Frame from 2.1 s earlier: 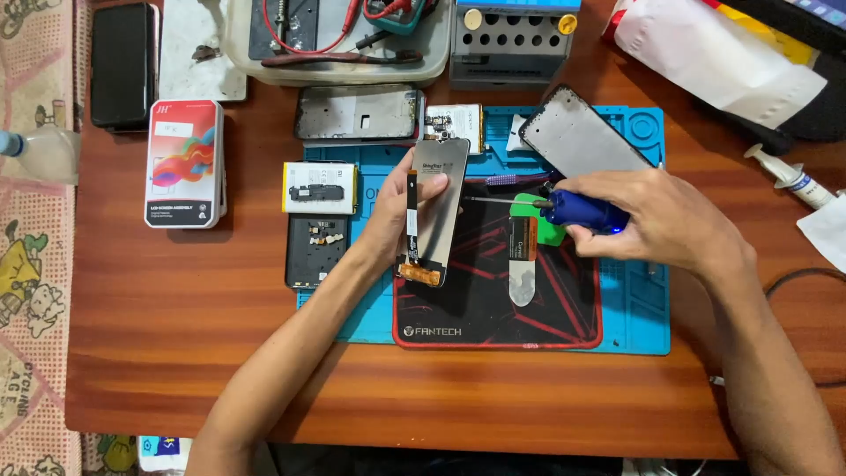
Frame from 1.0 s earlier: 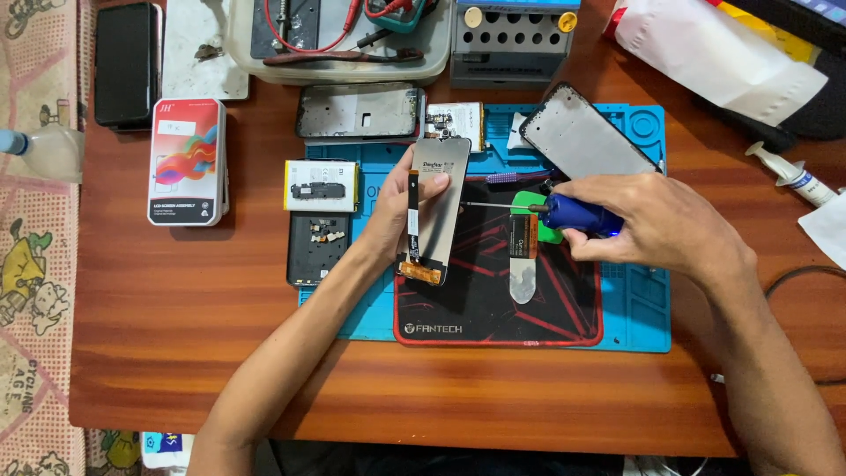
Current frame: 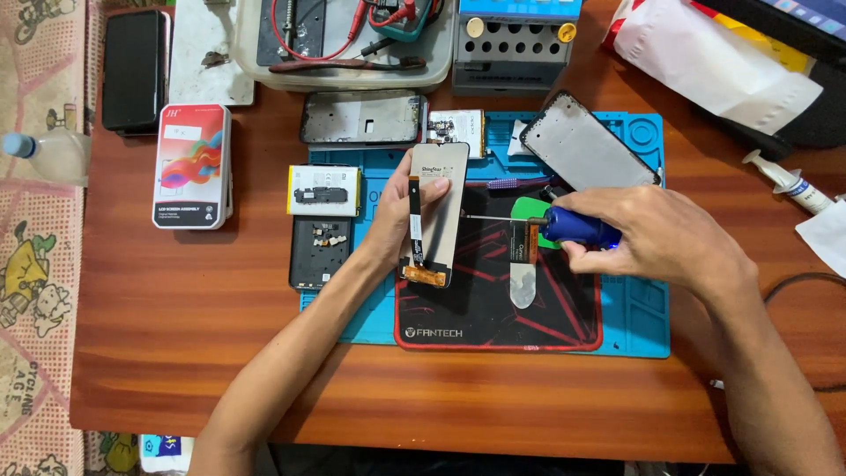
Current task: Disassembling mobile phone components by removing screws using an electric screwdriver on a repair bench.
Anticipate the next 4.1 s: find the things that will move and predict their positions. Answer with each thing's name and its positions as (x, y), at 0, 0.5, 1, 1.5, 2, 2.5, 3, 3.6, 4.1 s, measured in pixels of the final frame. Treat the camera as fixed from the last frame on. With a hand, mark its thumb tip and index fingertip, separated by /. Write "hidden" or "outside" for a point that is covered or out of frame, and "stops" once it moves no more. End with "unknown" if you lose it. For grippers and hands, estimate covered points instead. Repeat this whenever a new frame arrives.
blue electric screwdriver: (574, 227) (575, 229) (576, 231) (573, 236) (568, 229) (563, 227) stops
right hand: (568, 250)/(555, 212) (568, 255)/(557, 213) (568, 256)/(557, 216) (569, 258)/(562, 230) (563, 251)/(553, 217) (556, 252)/(547, 204) stops

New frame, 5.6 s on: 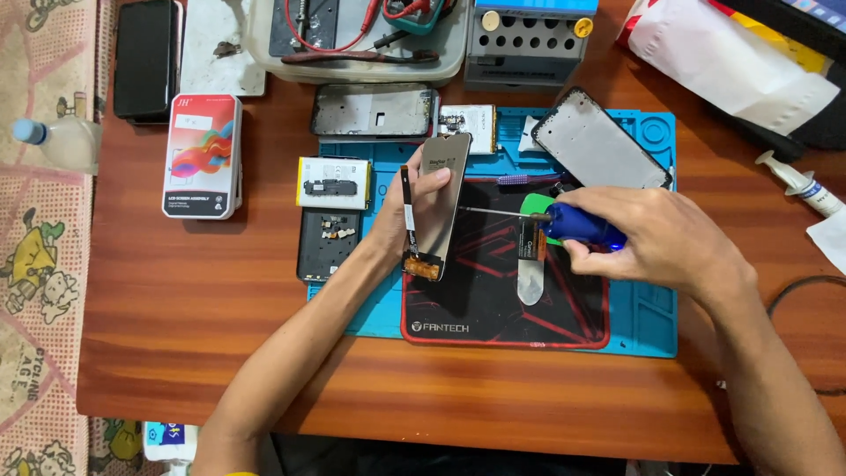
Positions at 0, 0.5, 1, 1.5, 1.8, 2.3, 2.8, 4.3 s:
blue electric screwdriver: (575, 223) (563, 234) (555, 238) (554, 233) (553, 236) (554, 235) (555, 225) (564, 219)
right hand: (571, 248)/(560, 204) (555, 255)/(539, 215) (547, 257)/(551, 233) (546, 257)/(535, 210) (546, 258)/(542, 225) (547, 258)/(537, 217) (548, 250)/(538, 203) (553, 240)/(544, 197)

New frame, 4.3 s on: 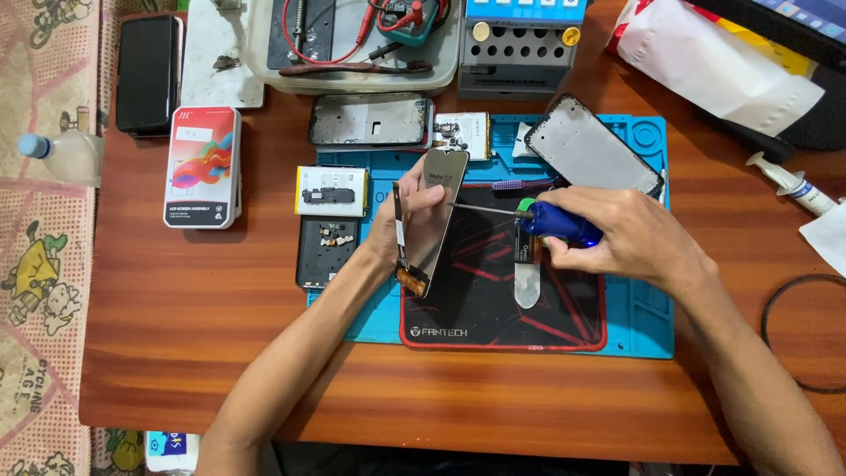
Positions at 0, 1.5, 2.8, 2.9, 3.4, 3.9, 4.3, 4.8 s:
blue electric screwdriver: (556, 222) (581, 204) (569, 220) (568, 221) (568, 218) (558, 226) (544, 240) (540, 245)
left hand: (443, 191)/(457, 156) (442, 203)/(462, 168) (442, 198)/(462, 162) (443, 199)/(462, 164) (441, 196)/(463, 160) (438, 188)/(454, 151) (434, 190)/(444, 147) (430, 183)/(440, 140)
right hand: (546, 244)/(536, 201) (570, 229)/(564, 188) (565, 240)/(552, 201) (563, 241)/(551, 201) (561, 240)/(553, 197) (549, 247)/(534, 207) (535, 264)/(522, 222) (533, 268)/(519, 229)

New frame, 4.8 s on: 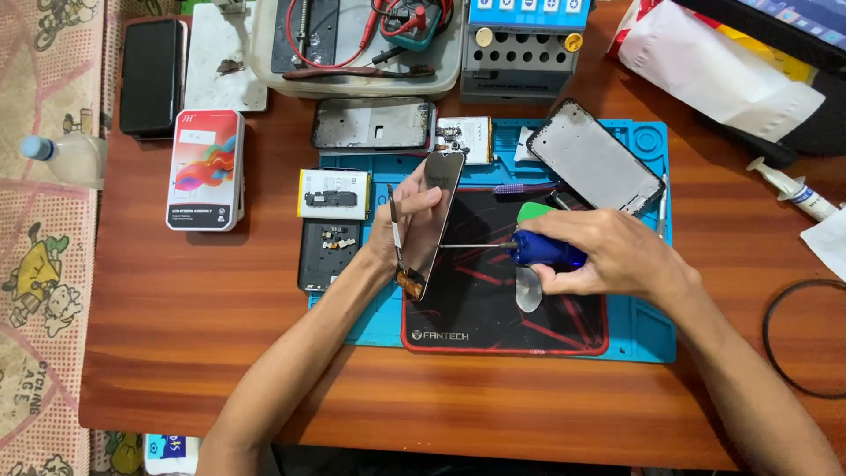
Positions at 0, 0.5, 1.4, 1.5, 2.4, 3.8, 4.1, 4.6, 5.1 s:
phone display panel with orange flex cable: (431, 225) (475, 247) (502, 169) (496, 163) (459, 210) (443, 215) stops
blue electric screwdriver: (542, 249) (599, 220) (606, 188) (601, 194) (557, 216) (576, 210) (569, 225) (562, 240) (562, 242)
left hand: (432, 186)/(442, 144) (469, 245)/(490, 216) (394, 165)/(465, 154) (447, 193)/(467, 161) (466, 205)/(469, 191) (454, 197)/(462, 166) (452, 195)/(460, 160) stops
right hand: (534, 272)/(521, 233) (603, 226)/(559, 218) (603, 176)/(569, 159) (594, 183)/(563, 167) (521, 250)/(528, 214) (565, 234)/(556, 195) (561, 249)/(548, 209) (555, 264)/(549, 238) (554, 265)/(550, 244)

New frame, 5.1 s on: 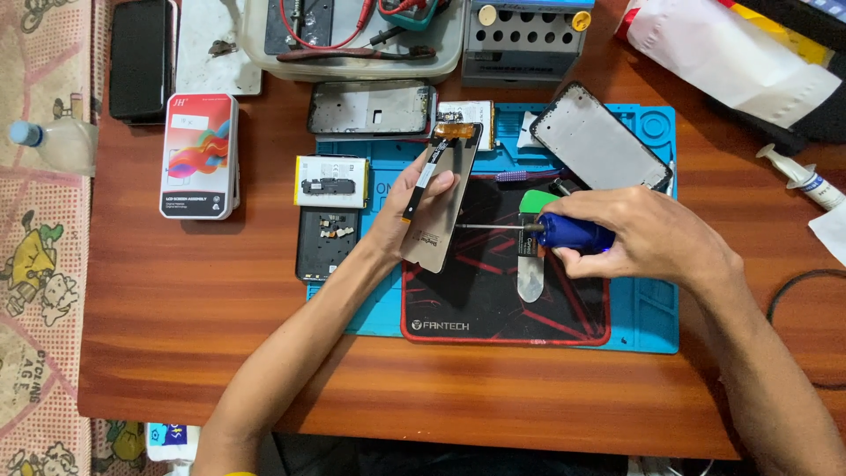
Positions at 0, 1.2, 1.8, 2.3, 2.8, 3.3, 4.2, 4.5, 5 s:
right hand: (558, 255)/(554, 234) (563, 250)/(564, 220) (563, 253)/(567, 229) (564, 251)/(562, 224) (563, 245)/(548, 201) (547, 256)/(535, 215) (546, 257)/(538, 229) (547, 260)/(532, 221) (545, 262)/(532, 230)

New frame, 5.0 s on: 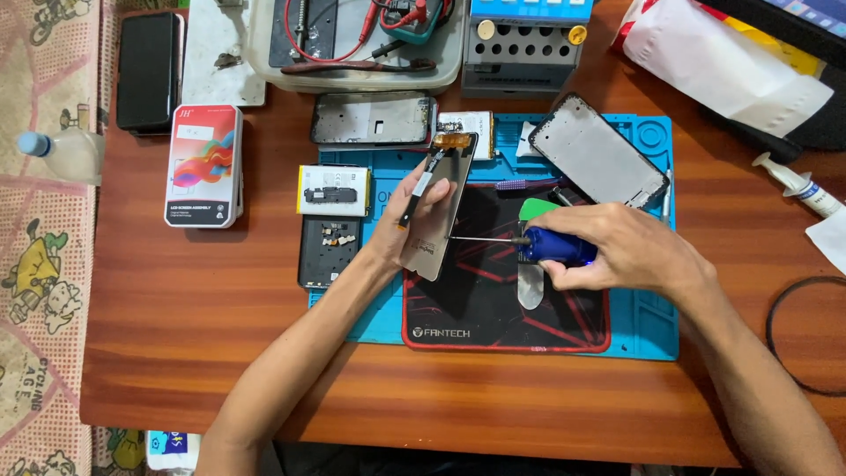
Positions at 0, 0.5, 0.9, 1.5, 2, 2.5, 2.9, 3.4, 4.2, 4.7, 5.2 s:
phone display panel with orange flex cable: (439, 206) (439, 207) (437, 207) (438, 205) (437, 204) (446, 186) (450, 165) (447, 159) (451, 165) stops
blue electric screwdriver: (551, 246) (553, 244) (547, 247) (548, 243) (546, 244) (572, 220) (571, 221) (571, 222) (567, 235) stops
left hand: (446, 184)/(456, 164) (447, 185)/(456, 163) (445, 185)/(454, 170) (444, 183)/(452, 165) (440, 185)/(441, 161) (436, 188)/(440, 147) (443, 194)/(426, 139) (452, 205)/(423, 137) (455, 207)/(433, 134) (453, 210)/(426, 139) (453, 211)/(428, 143)
right hand: (545, 270)/(532, 238) (545, 270)/(531, 232) (540, 268)/(534, 243) (542, 268)/(528, 234) (539, 268)/(524, 232) (563, 244)/(545, 205) (561, 245)/(542, 207) (563, 243)/(547, 203) (557, 257)/(540, 219) (559, 261)/(539, 224) (559, 260)/(540, 227)

